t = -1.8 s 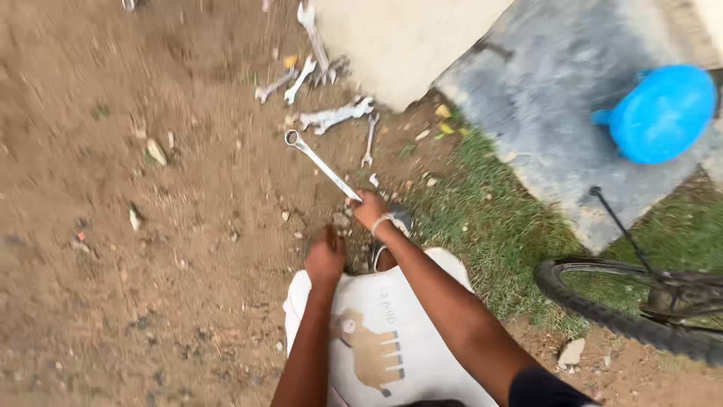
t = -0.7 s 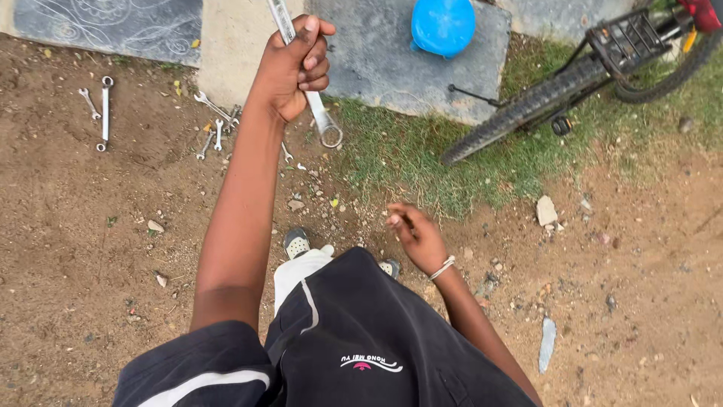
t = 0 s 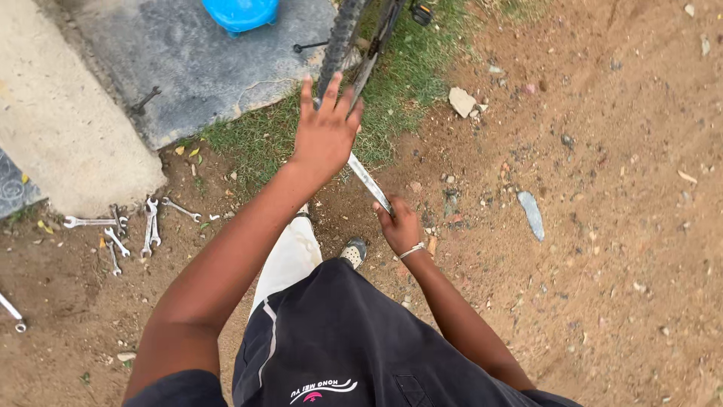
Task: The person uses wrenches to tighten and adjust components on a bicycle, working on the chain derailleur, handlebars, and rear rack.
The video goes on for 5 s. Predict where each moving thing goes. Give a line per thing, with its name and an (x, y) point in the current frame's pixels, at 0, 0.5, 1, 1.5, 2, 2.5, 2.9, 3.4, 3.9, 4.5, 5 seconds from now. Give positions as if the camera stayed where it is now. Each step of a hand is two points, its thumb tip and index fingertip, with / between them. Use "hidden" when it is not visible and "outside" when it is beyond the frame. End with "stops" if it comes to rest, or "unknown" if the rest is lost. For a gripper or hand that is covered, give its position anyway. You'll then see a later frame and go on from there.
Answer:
long silver double-ended ring wrench: (360, 171) (394, 90) (378, 80) (366, 89) (447, 145) outside outside (402, 11) (421, 18) outside outside
left hand: (348, 137)/(348, 120) (386, 11)/outside (370, 87)/(367, 70) (367, 102)/(373, 84) (353, 89)/(354, 71) (357, 26)/(351, 3) (372, 31)/(354, 20) (379, 19)/outside (373, 4)/outside outside (406, 27)/(383, 22)
right hand: (377, 205)/(386, 199) (385, 111)/(382, 118) (373, 99)/(376, 99) (355, 117)/(365, 109) (433, 144)/(430, 143) (386, 62)/(374, 59) (365, 60)/(369, 64) (412, 79)/(417, 72) (477, 40)/(483, 20) outside (400, 12)/(397, 18)

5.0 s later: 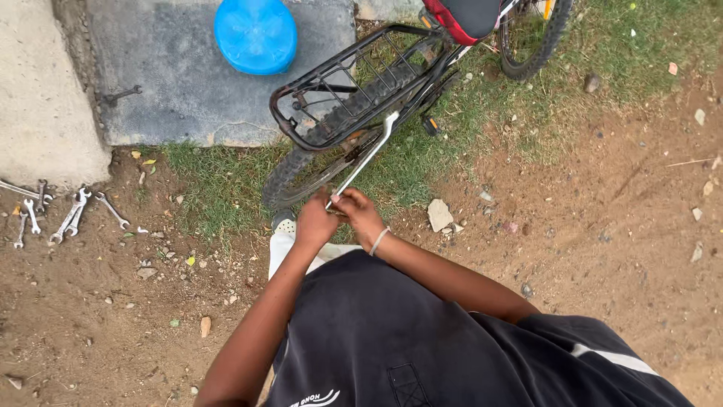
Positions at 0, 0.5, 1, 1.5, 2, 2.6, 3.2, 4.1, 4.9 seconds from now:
long silver double-ended ring wrench: (361, 165) (429, 137) (399, 168) (397, 139) (408, 132) (406, 193) (479, 174) (379, 141) (496, 56)
left hand: (339, 211)/(324, 190) (415, 214)/(410, 194) (405, 231)/(385, 214) (419, 217)/(404, 187) (451, 200)/(421, 182) (460, 219)/(432, 212) (481, 208)/(452, 207) (336, 193)/(298, 191) (303, 167)/(295, 138)
right hand: (336, 198)/(335, 198) (411, 197)/(415, 186) (391, 195)/(385, 193) (398, 182)/(388, 178) (410, 167)/(415, 167) (419, 214)/(422, 206) (468, 175)/(468, 177) (420, 164)/(421, 155) (485, 124)/(489, 107)

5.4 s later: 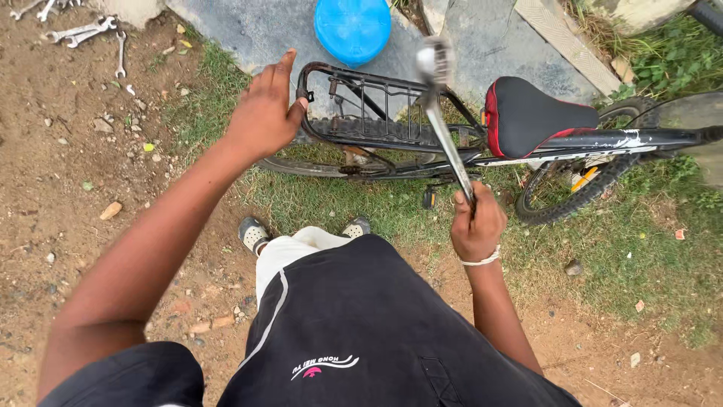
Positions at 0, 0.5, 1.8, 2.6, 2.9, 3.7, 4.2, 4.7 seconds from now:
long silver double-ended ring wrench: (450, 150) (418, 147) (463, 154) (458, 175) (436, 185) (400, 142) (392, 156) (384, 164)
left hand: (303, 103)/(287, 52) (284, 76)/(276, 61) (291, 64)/(268, 53) (290, 73)/(276, 57) (328, 85)/(331, 58) (327, 86)/(345, 55) (329, 85)/(339, 60) (327, 90)/(335, 68)
right hand: (454, 199)/(455, 193) (394, 202)/(390, 209) (419, 179)/(409, 187) (441, 185)/(429, 196) (434, 213)/(430, 218) (414, 159)/(423, 166) (405, 183)/(416, 184) (397, 199)/(406, 211)

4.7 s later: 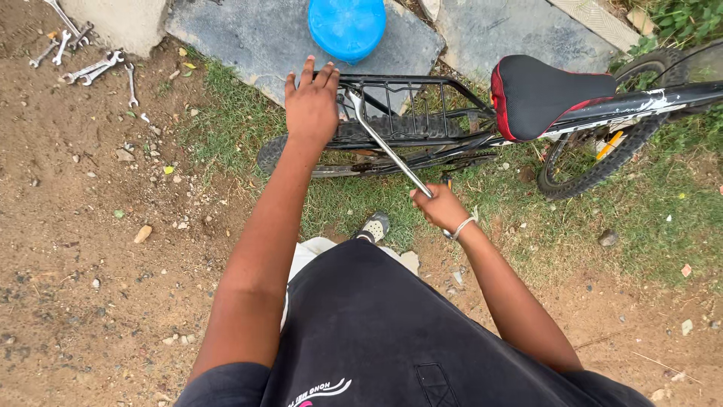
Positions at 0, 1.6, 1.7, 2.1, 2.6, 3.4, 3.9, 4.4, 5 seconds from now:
long silver double-ended ring wrench: (394, 156) (392, 155) (391, 158) (392, 155) (383, 161) (374, 168) (374, 166) (375, 183) (376, 175)
left hand: (328, 90)/(333, 65) (355, 155)/(378, 121) (354, 151)/(378, 118) (359, 144)/(381, 106) (362, 138)/(368, 116) (357, 149)/(373, 113) (354, 148)/(373, 114) (361, 163)/(375, 135) (360, 161)/(373, 130)
right hand: (411, 189)/(422, 200) (401, 188)/(416, 201) (402, 192)/(418, 204) (416, 190)/(423, 196) (403, 200)/(402, 204) (369, 210)/(378, 225) (375, 209)/(382, 222) (383, 225)/(393, 232) (377, 216)/(388, 227)

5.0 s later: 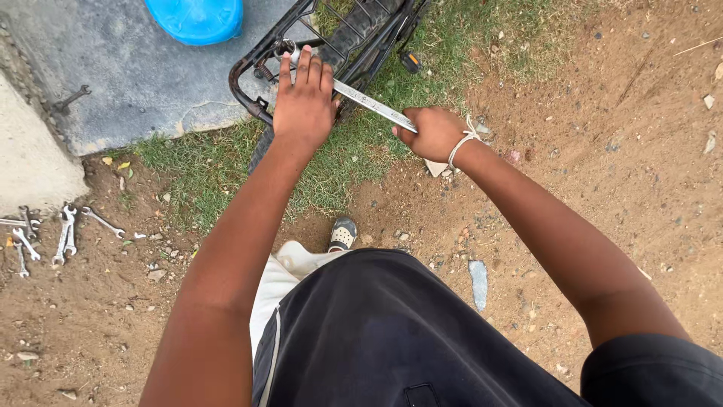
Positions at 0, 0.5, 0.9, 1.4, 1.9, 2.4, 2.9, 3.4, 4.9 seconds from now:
long silver double-ended ring wrench: (361, 98) (346, 86) (337, 76) (353, 77) (353, 83) (347, 67) (347, 66) (352, 77) (349, 37)
left hand: (337, 101)/(324, 63) (328, 95)/(311, 48) (322, 91)/(308, 51) (322, 93)/(310, 48) (320, 85)/(312, 47) (317, 90)/(305, 46) (321, 92)/(307, 41) (335, 88)/(306, 33) (328, 87)/(288, 23)
right hand: (395, 131)/(410, 132) (389, 113)/(381, 93) (378, 160)/(385, 144) (389, 112)/(389, 68) (398, 111)/(404, 110) (395, 97)/(408, 99) (396, 92)/(401, 88) (402, 100)/(408, 94) (410, 41)/(415, 27)

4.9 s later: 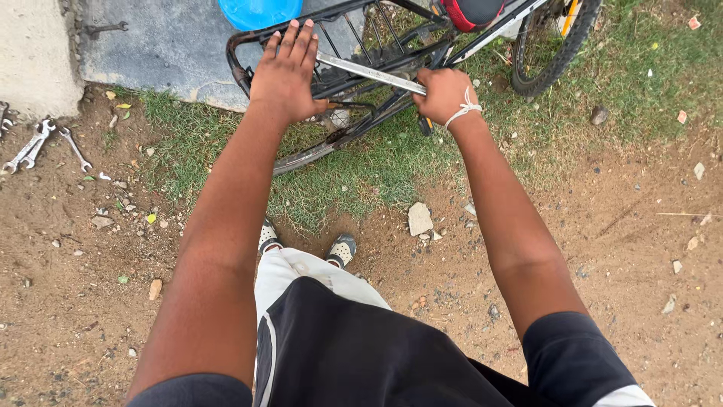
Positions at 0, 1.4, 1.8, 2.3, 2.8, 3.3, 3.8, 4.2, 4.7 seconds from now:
long silver double-ended ring wrench: (364, 71) (367, 73) (369, 69) (365, 93) (368, 110) (356, 105) (345, 108) (340, 123) (406, 133)
left hand: (328, 106)/(313, 36) (324, 106)/(305, 33) (328, 105)/(304, 25) (330, 111)/(306, 31) (331, 109)/(320, 38) (327, 106)/(307, 92) (322, 109)/(310, 96) (365, 154)/(347, 146) (333, 120)/(325, 91)
right hand: (416, 96)/(425, 87) (412, 98)/(421, 92) (411, 103)/(422, 87) (408, 121)/(418, 112) (378, 144)/(393, 156) (393, 131)/(384, 143) (362, 154)/(367, 161) (358, 185)/(360, 181) (419, 162)/(415, 168)

